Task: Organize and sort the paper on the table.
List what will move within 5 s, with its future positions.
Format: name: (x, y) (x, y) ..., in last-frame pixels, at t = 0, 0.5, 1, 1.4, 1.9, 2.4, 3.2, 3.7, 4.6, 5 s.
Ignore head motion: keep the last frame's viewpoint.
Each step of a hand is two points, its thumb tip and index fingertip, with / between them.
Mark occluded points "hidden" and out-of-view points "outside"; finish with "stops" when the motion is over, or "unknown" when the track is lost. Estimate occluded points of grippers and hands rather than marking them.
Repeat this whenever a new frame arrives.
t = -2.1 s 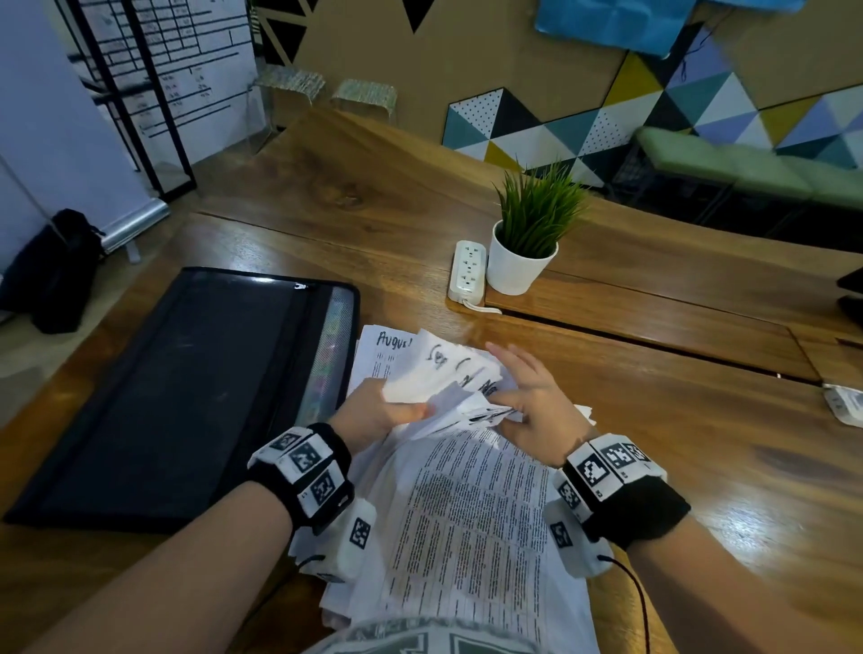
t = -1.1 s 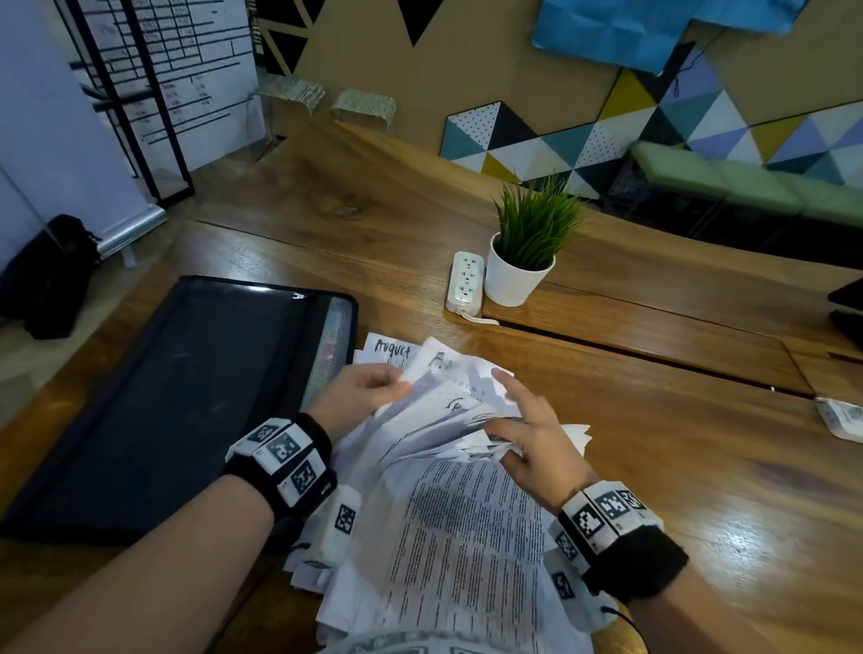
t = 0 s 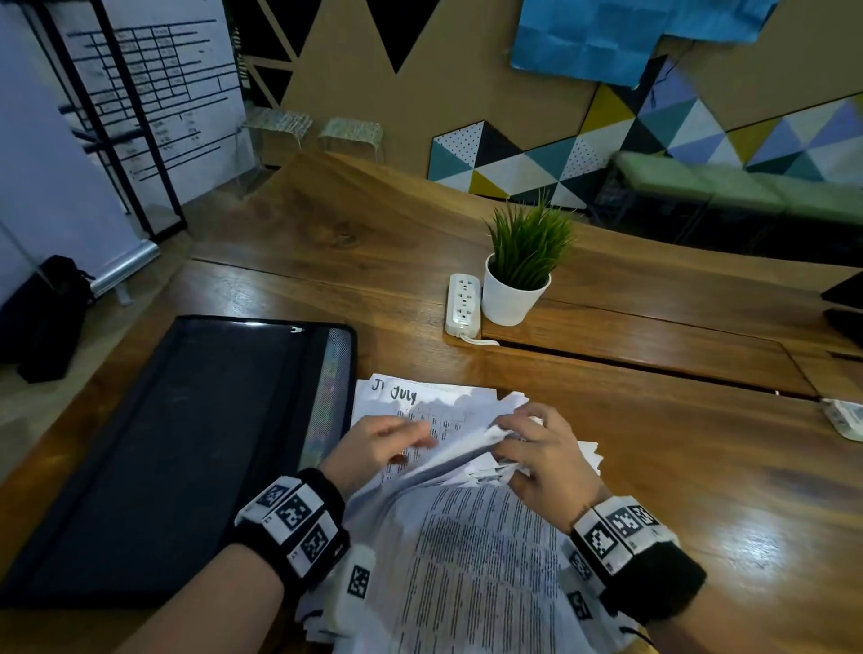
stack of printed papers: (465, 533) (461, 536) (463, 541) (471, 541) (475, 544) (471, 552) (475, 556) (471, 546) (512, 570) (483, 547)
printed sheet labeled May: hidden hidden hidden hidden (433, 405) (442, 427) (451, 418) (383, 346) (440, 425) (424, 409)
left hand: (428, 428)/(436, 444) (430, 427)/(413, 457) (393, 422)/(385, 418) (403, 424)/(390, 420) (437, 460)/(440, 452) (401, 428)/(379, 407) (410, 456)/(414, 447) (327, 306)/(339, 308) (415, 443)/(426, 432) (436, 442)/(455, 446)
right hand: (509, 481)/(489, 461) (509, 481)/(491, 469) (521, 482)/(498, 465) (519, 485)/(500, 474) (515, 483)/(492, 466) (531, 491)/(497, 478) (533, 497)/(503, 480) (500, 459)/(480, 441) (562, 460)/(555, 456) (492, 445)/(478, 411)

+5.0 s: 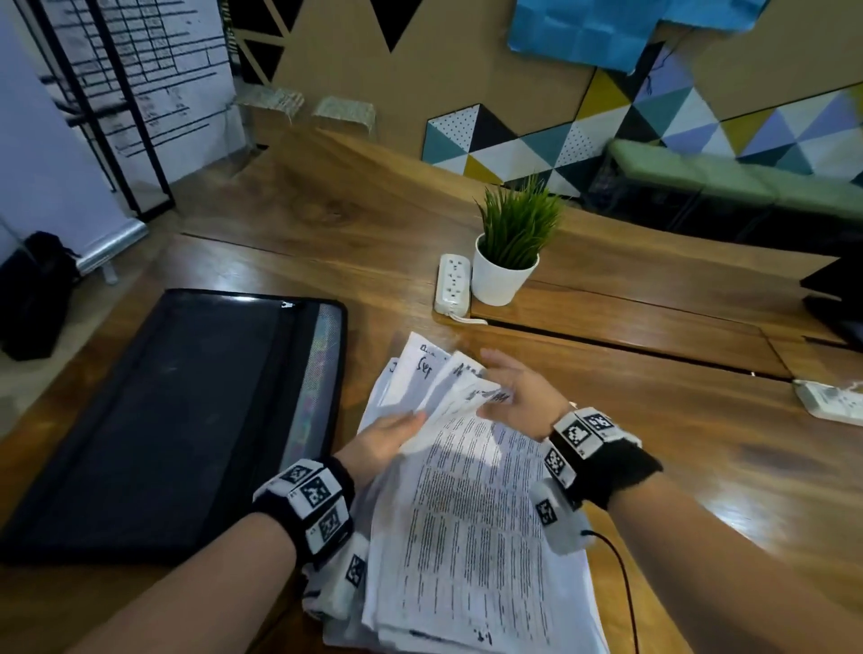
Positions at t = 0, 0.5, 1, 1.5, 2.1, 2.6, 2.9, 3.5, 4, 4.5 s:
stack of printed papers: (465, 510) (461, 501) (466, 516) (464, 516) (455, 508) (454, 507) (456, 509) (455, 505) (463, 537) (475, 525)
printed sheet labeled May: hidden hidden hidden hidden (398, 367) (411, 378) (421, 389) (372, 298) (378, 265) (414, 395)
left hand: (422, 411)/(441, 416) (401, 405)/(367, 370) (422, 423)/(444, 434) (405, 423)/(401, 416) (417, 405)/(419, 392) (411, 405)/(411, 395) (415, 419)/(416, 403) (323, 247)/(324, 242) (316, 215)/(318, 218) (425, 394)/(416, 415)
right hand: (476, 415)/(464, 383) (490, 437)/(474, 419) (491, 464)/(468, 456) (505, 468)/(477, 456) (487, 460)/(463, 452) (483, 455)/(463, 447) (488, 451)/(461, 436) (471, 437)/(454, 423) (528, 447)/(509, 436) (503, 416)/(491, 407)

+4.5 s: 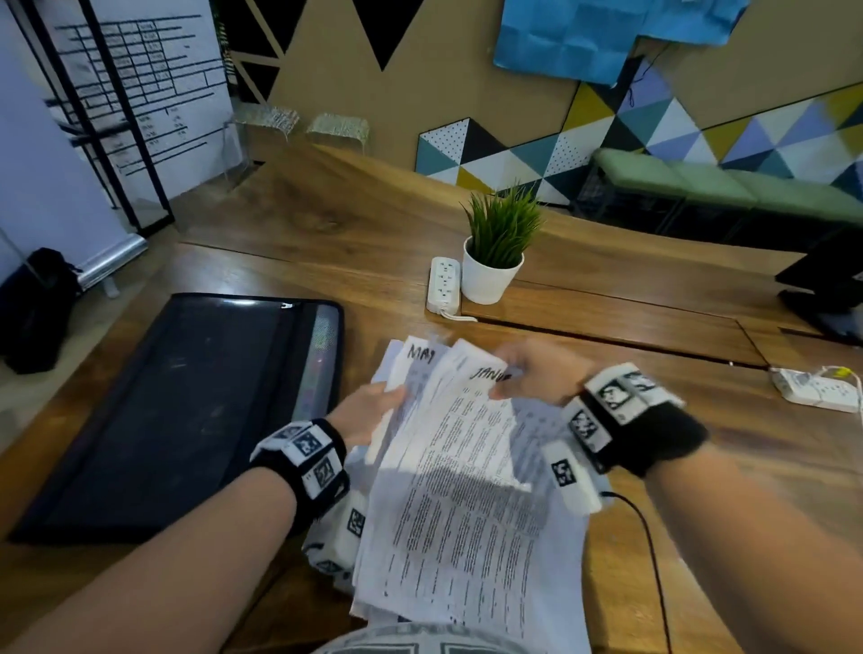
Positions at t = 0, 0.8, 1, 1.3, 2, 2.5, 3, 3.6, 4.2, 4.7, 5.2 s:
stack of printed papers: (465, 499) (458, 488) (453, 486) (452, 485) (451, 483) (450, 479) (447, 483) (447, 486) (448, 484) (447, 476) (447, 474)
left hand: (417, 382)/(410, 404) (429, 440)/(433, 424) (441, 449)/(445, 440) (401, 387)/(403, 389) (398, 420)/(400, 414) (400, 363)/(424, 407) (406, 404)/(405, 404) (390, 394)/(392, 377) (398, 389)/(394, 406) (427, 386)/(420, 394) (404, 364)/(392, 387)
right hand: (488, 396)/(477, 388) (482, 415)/(477, 384) (478, 430)/(467, 412) (498, 452)/(472, 438) (469, 422)/(460, 413) (470, 428)/(446, 408) (482, 435)/(450, 418) (494, 443)/(463, 436) (487, 436)/(453, 430) (480, 433)/(451, 424) (486, 439)/(453, 429)

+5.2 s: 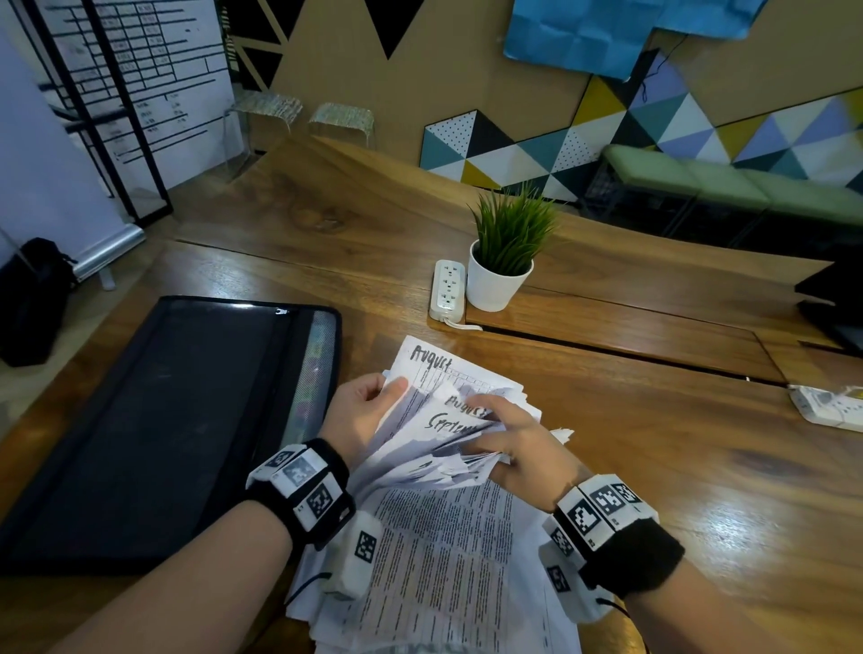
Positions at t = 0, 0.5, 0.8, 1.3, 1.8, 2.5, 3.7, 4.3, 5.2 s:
stack of printed papers: (448, 506) (443, 515) (445, 512) (441, 516) (444, 515) (443, 522) (453, 517) (455, 492) (436, 475)
printed sheets labeled June: hidden hidden hidden (411, 398) (422, 402) (432, 407) (445, 399) (413, 338) (347, 185)
left hand: (404, 382)/(390, 408) (417, 422)/(423, 398) (390, 412)/(413, 389) (426, 448)/(431, 444) (389, 415)/(384, 396) (389, 420)/(399, 409) (419, 427)/(397, 441) (376, 333)/(370, 325) (291, 117)/(283, 105)
right hand: (490, 467)/(455, 455) (492, 466)/(460, 457) (504, 479)/(486, 473) (491, 466)/(461, 452) (505, 467)/(466, 456) (509, 472)/(472, 460) (515, 472)/(477, 461) (509, 450)/(481, 431) (487, 402)/(463, 388)

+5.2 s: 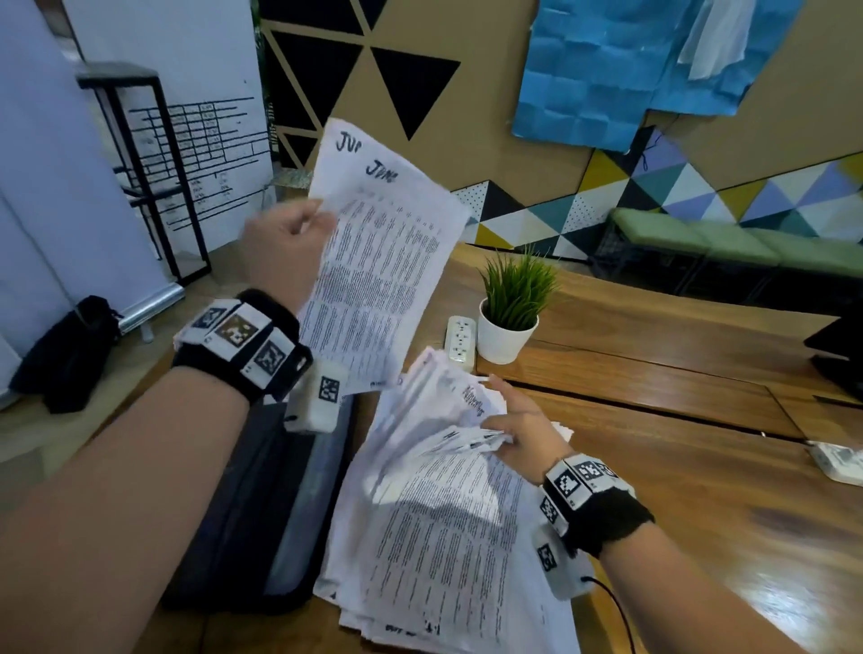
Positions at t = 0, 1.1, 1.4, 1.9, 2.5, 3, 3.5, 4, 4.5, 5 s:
stack of printed papers: (445, 519) (452, 513) (438, 501) (472, 421) (476, 439) (471, 449) (473, 453) (463, 479) (459, 466) (467, 451)
left hand: (329, 207)/(323, 197) (402, 427)/(401, 441) (391, 471)/(395, 446) (410, 363)/(426, 342) (447, 371)/(437, 354) (445, 375)/(428, 363) (438, 376)/(424, 358) (433, 426)/(422, 407) (426, 412)/(420, 390) (427, 422)/(428, 406)
right hand: (494, 448)/(471, 435) (470, 428)/(466, 405) (500, 440)/(550, 403) (526, 445)/(531, 423) (534, 408)/(548, 398) (540, 421)/(551, 416) (548, 435)/(563, 435) (522, 468)/(541, 447) (524, 458)/(536, 440) (531, 460)/(543, 439)

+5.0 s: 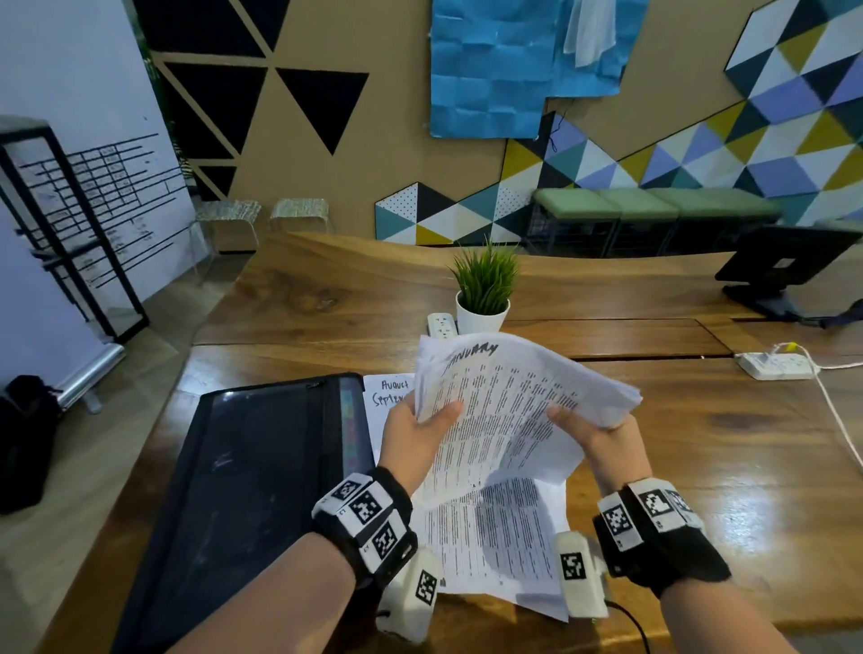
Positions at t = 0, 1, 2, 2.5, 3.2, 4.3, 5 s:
stack of printed papers: (499, 418) (480, 522) (481, 534) (475, 527) (465, 516) (475, 514) (474, 511)
left hand: (459, 404)/(457, 389) (449, 500)/(442, 498) (403, 482)/(388, 447) (386, 448)/(378, 443) (395, 451)/(391, 435) (412, 440)/(390, 430) (423, 449)/(407, 460)
right hand: (552, 412)/(558, 392) (471, 445)/(452, 402) (482, 482)/(473, 475) (497, 487)/(477, 483) (485, 470)/(466, 467) (488, 475)/(472, 465) (490, 476)/(471, 466)

